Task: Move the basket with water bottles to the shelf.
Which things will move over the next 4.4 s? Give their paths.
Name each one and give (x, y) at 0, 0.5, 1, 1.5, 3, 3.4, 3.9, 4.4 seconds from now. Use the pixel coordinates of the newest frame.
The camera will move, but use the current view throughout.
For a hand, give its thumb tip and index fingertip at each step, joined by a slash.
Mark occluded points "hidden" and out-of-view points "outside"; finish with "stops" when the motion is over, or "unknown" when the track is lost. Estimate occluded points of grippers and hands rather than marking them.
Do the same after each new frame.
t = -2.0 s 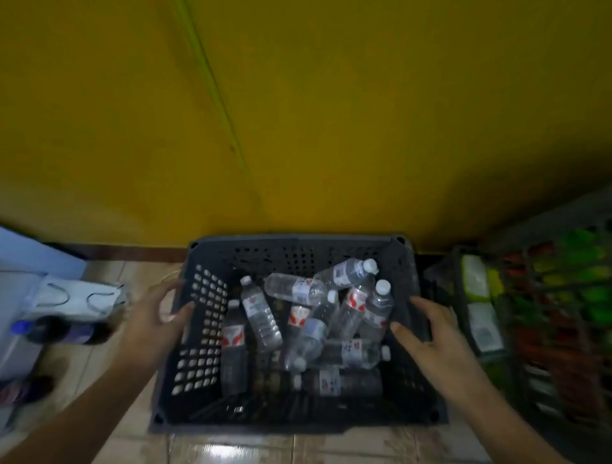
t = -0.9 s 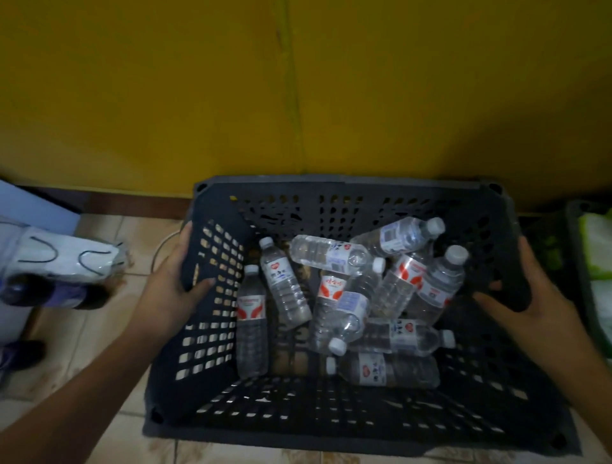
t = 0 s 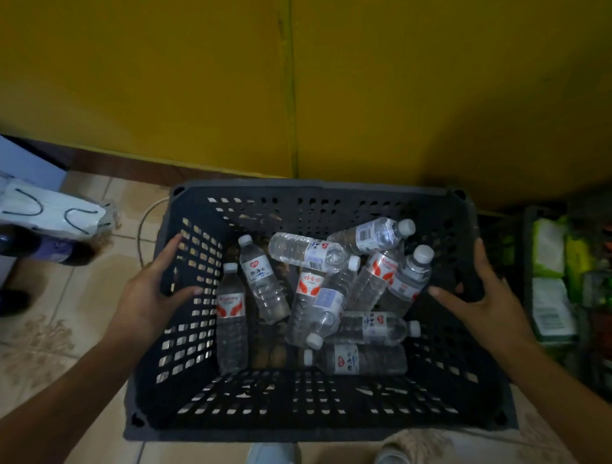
black plastic basket: (320, 311) (297, 440) hidden hidden hidden hidden hidden hidden
water bottle with white heart-logo label: (328, 304) (328, 437) hidden hidden hidden hidden hidden hidden
water bottle with white heart-logo label: (312, 254) (284, 348) hidden hidden hidden hidden hidden hidden
left hand: (200, 291)/(182, 230) (62, 423)/outside unknown
right hand: (431, 289)/(480, 236) (496, 359)/(562, 247) unknown

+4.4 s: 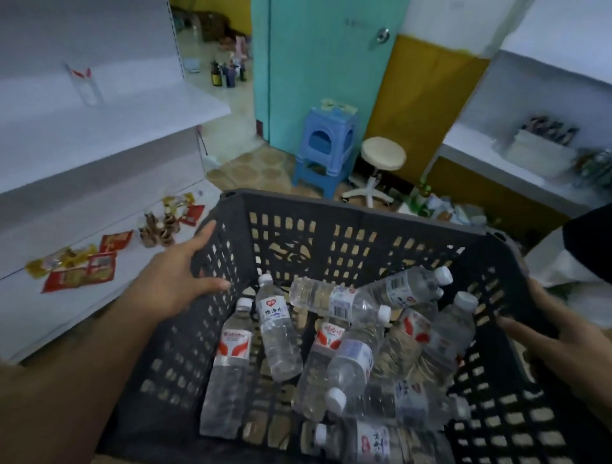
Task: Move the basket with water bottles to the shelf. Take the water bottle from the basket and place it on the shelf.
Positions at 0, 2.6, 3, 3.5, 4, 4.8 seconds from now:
black plastic basket: (356, 344) (269, 230) (268, 227) (246, 216) stops
water bottle with white heart-logo label: (353, 362) (268, 223) (269, 222) (272, 225) (272, 225) hidden
water bottle with white heart-logo label: (338, 301) (251, 229) stops
left hand: (233, 281)/(216, 214) (240, 234)/(221, 229) (243, 231)/(221, 228) (259, 178)/(246, 188) (231, 109)/(211, 107) (210, 6)/outside
right hand: (494, 323)/(526, 274) (285, 195)/(281, 183) (284, 195)/(280, 184) (280, 158)/(275, 156) (263, 100)/(255, 91) (248, 15)/outside

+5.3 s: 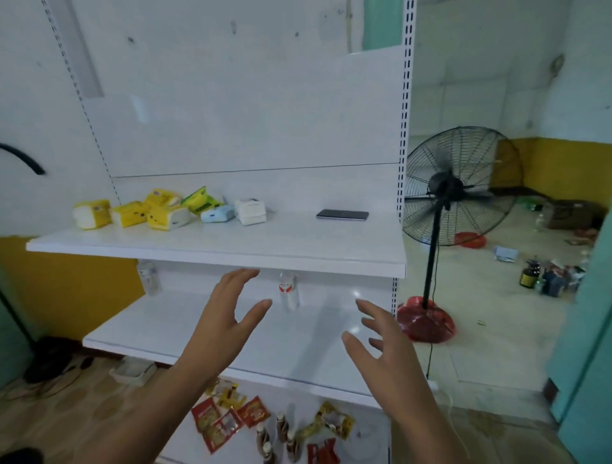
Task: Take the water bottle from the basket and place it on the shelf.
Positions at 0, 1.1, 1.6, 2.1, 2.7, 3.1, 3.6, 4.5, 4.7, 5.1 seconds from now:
left hand: (267, 301)/(260, 270) (274, 263)/(275, 244) (263, 299)/(270, 280) (238, 366)/(248, 349) (203, 380)/(214, 362) (211, 392)/(218, 374) (242, 449)/(250, 432) outside outside outside
right hand: (345, 333)/(354, 297) (309, 291)/(317, 268) (274, 305)/(290, 285) (254, 394)/(266, 372) (229, 395)/(238, 378) (238, 415)/(252, 397) outside outside outside outside

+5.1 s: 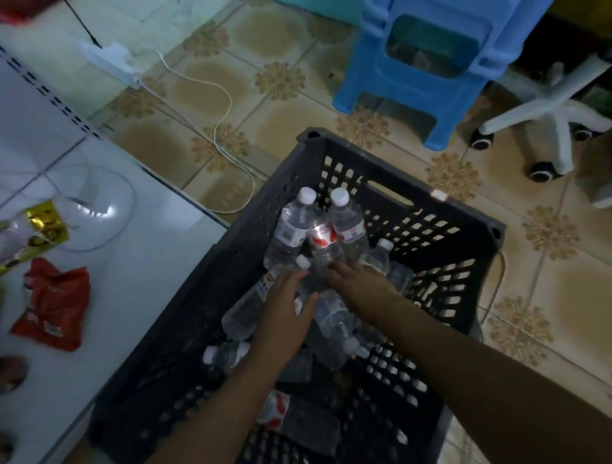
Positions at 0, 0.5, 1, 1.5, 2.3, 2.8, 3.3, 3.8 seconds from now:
water bottle with white heart-logo label: (332, 312) (329, 314) (315, 311) (365, 271) hidden hidden hidden hidden
left hand: (316, 291)/(311, 271) (291, 308)/(300, 284) (272, 307)/(283, 283) (262, 309)/(284, 258) unknown
right hand: (342, 293)/(317, 267) (341, 296)/(310, 299) (327, 310)/(304, 288) (354, 298)/(356, 241) unknown

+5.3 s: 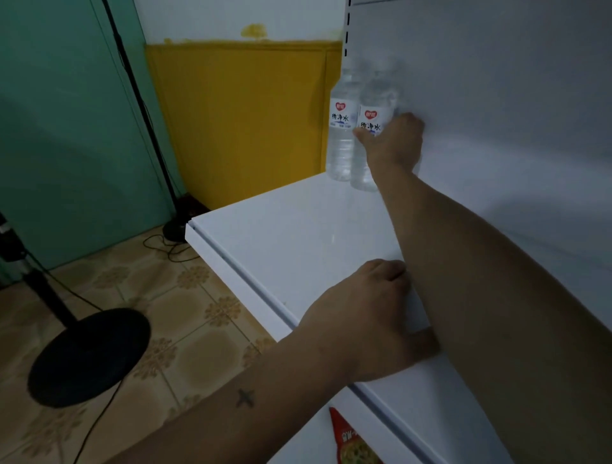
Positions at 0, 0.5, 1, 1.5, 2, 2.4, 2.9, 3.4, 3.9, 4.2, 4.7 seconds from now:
left hand: (448, 327)/(428, 280) (442, 317)/(409, 277) unknown
right hand: (354, 128)/(393, 124) (392, 144)/(425, 145) unknown

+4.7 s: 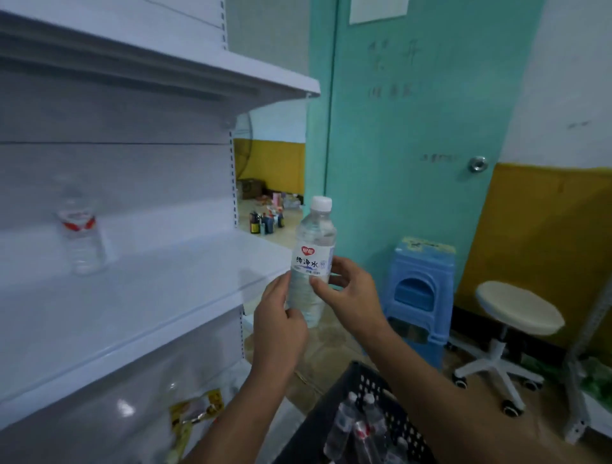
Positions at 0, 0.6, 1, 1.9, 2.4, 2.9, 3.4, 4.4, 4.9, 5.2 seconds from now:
water bottle with white heart-logo label: (311, 262) outside outside outside outside outside outside hidden hidden hidden
left hand: (291, 310)/(301, 265) outside outside outside outside outside outside (264, 273)/(260, 247) (355, 309)/(350, 284) (371, 337)/(366, 315)
right hand: (311, 282)/(319, 264) outside outside outside outside outside outside (284, 256)/(293, 240) (373, 303)/(381, 287) (388, 335)/(394, 322)

